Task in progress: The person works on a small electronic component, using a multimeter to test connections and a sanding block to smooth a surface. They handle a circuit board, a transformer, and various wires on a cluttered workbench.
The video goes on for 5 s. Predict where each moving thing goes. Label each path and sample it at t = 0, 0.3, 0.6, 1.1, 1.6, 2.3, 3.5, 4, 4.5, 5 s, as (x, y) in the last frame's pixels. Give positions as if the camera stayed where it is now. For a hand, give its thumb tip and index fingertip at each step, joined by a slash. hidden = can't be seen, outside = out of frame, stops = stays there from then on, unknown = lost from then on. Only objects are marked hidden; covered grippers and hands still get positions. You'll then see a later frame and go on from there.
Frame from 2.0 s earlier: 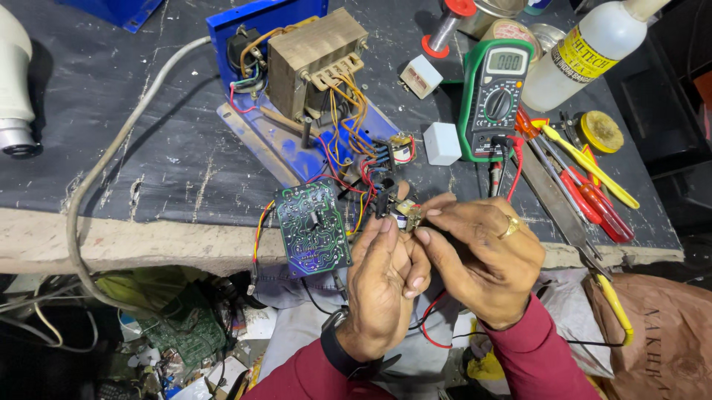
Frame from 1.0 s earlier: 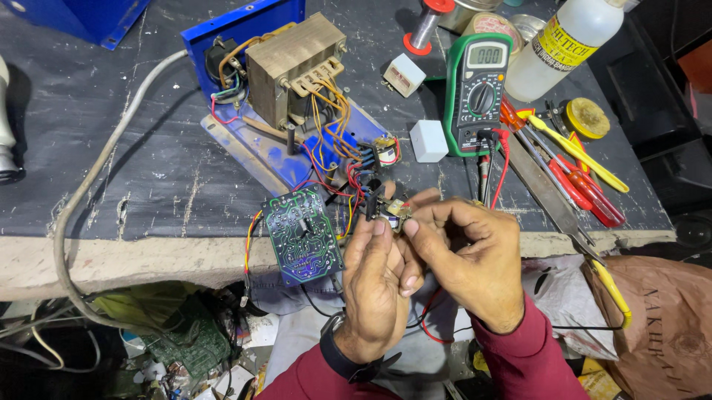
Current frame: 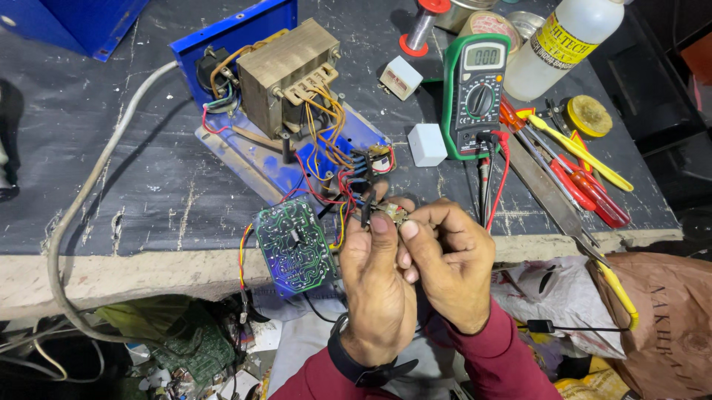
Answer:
left hand: (376, 216)/(386, 187) (382, 219)/(387, 190) (379, 217)/(385, 189) (373, 214)/(391, 187) (376, 227)/(391, 197) (376, 230)/(409, 197) (379, 233)/(399, 233) (379, 230)/(404, 227) (379, 233)/(402, 232) (381, 236)/(399, 215)
right hand: (410, 225)/(408, 228) (416, 225)/(413, 223) (413, 225)/(412, 222) (452, 204)/(452, 204) (456, 188)/(454, 181) (420, 187)/(419, 179) (400, 224)/(408, 217) (418, 229)/(398, 211) (402, 235)/(405, 213) (405, 228)/(417, 221)

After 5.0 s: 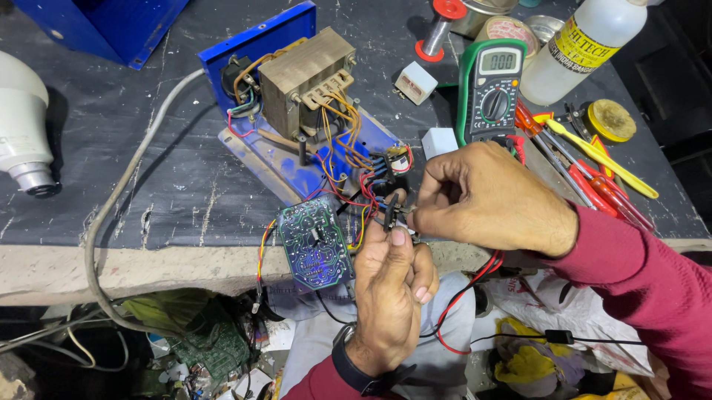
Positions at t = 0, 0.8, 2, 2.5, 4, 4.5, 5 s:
left hand: (396, 228)/(414, 209) (390, 221)/(414, 212) (393, 221)/(417, 230) (381, 214)/(412, 216) (381, 211)/(415, 208) stops
right hand: (420, 221)/(432, 214) (417, 219)/(421, 210) (416, 221)/(413, 205) (418, 219)/(425, 205) (440, 207)/(424, 194) stops

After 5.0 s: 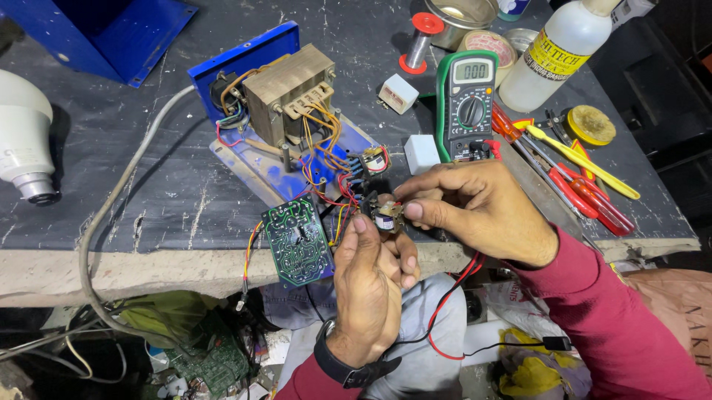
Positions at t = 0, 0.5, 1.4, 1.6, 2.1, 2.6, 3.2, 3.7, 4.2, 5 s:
left hand: (357, 214)/(393, 210) (354, 220)/(392, 208) (366, 215)/(399, 208) (364, 217)/(392, 202) (365, 217)/(388, 199) (361, 217)/(387, 201) (361, 216)/(387, 213) (361, 218)/(384, 210) (362, 219)/(383, 201) (442, 306)/(415, 242)
right hand: (412, 211)/(398, 197) (410, 232)/(403, 203) (415, 233)/(424, 210) (414, 233)/(425, 211) (407, 242)/(425, 222) (421, 204)/(424, 200) (391, 213)/(394, 205) (397, 221)/(385, 205) (415, 190)/(408, 195) (425, 228)/(416, 209)

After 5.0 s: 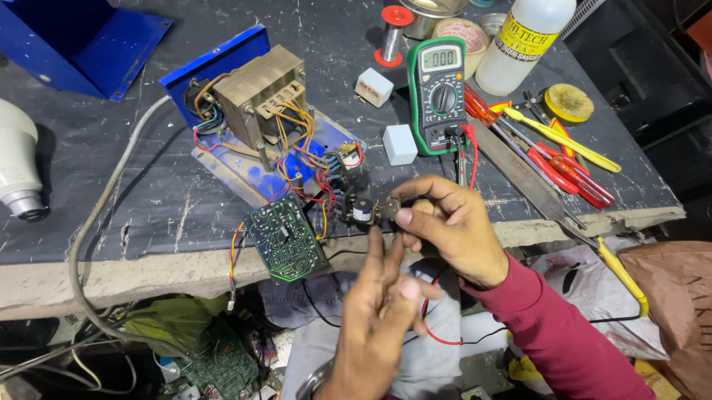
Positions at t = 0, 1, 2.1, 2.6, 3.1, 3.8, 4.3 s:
small wired relay with metal contacts: (364, 211) (351, 170) (349, 175) (356, 200) (356, 179) (340, 183) (330, 180)
flat metal file: (522, 178) (527, 166) (555, 177) (363, 162) (381, 173) (360, 154) (379, 116)
left hand: (417, 286)/(392, 228) (350, 177)/(362, 186) (339, 178)/(365, 180) (349, 198)/(368, 196) (353, 182)/(371, 172) (332, 185)/(357, 170) (321, 178)/(347, 163)
right hand: (403, 214)/(394, 196) (531, 193)/(558, 177) (534, 247)/(566, 204) (383, 217)/(371, 174) (387, 224)/(384, 178) (371, 211)/(365, 166) (385, 182)/(393, 132)

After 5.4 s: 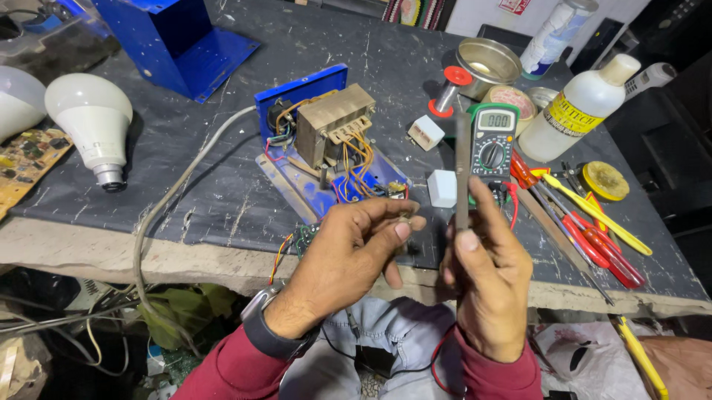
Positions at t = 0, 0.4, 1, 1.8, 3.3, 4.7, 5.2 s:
small wired relay with metal contacts: (403, 222) (409, 238) (423, 223) (432, 225) (427, 230) (424, 228) (411, 226)
flat metal file: (462, 178) (483, 210) (478, 188) (478, 214) (447, 234) (484, 209) (491, 218)
left hand: (407, 226)/(416, 210) (419, 258)/(422, 206) (429, 229)/(433, 185) (438, 240)/(433, 217) (421, 223)/(417, 184) (422, 226)/(405, 162) (402, 209)/(413, 159)
right hand: (466, 236)/(472, 185) (456, 260)/(472, 221) (437, 224)/(469, 195) (475, 248)/(497, 213) (448, 268)/(458, 234) (477, 246)/(495, 207) (486, 252)/(502, 217)

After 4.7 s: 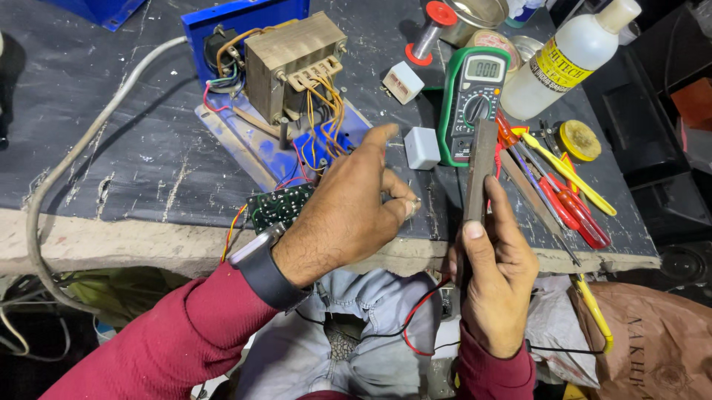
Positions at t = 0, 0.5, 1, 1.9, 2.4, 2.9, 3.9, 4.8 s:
small wired relay with metal contacts: (409, 207) (399, 210) (399, 210) (400, 210) (394, 229) (298, 254) (357, 192) (366, 191)
flat metal file: (478, 183) (485, 193) (515, 190) (435, 191) (442, 182) (420, 176) (413, 245) (488, 257)
left hand: (406, 203)/(388, 124) (387, 188)/(403, 121) (381, 186)/(364, 133) (439, 324)/(420, 276) (387, 252)/(354, 212) (324, 238)/(307, 198) (341, 200)/(326, 170) (349, 208)/(333, 176)
right hand: (469, 227)/(490, 181) (478, 234)/(496, 192) (483, 227)/(505, 179) (401, 224)/(423, 179) (399, 221)/(429, 169) (393, 255)/(424, 174) (431, 301)/(426, 226) (491, 312)/(504, 243)

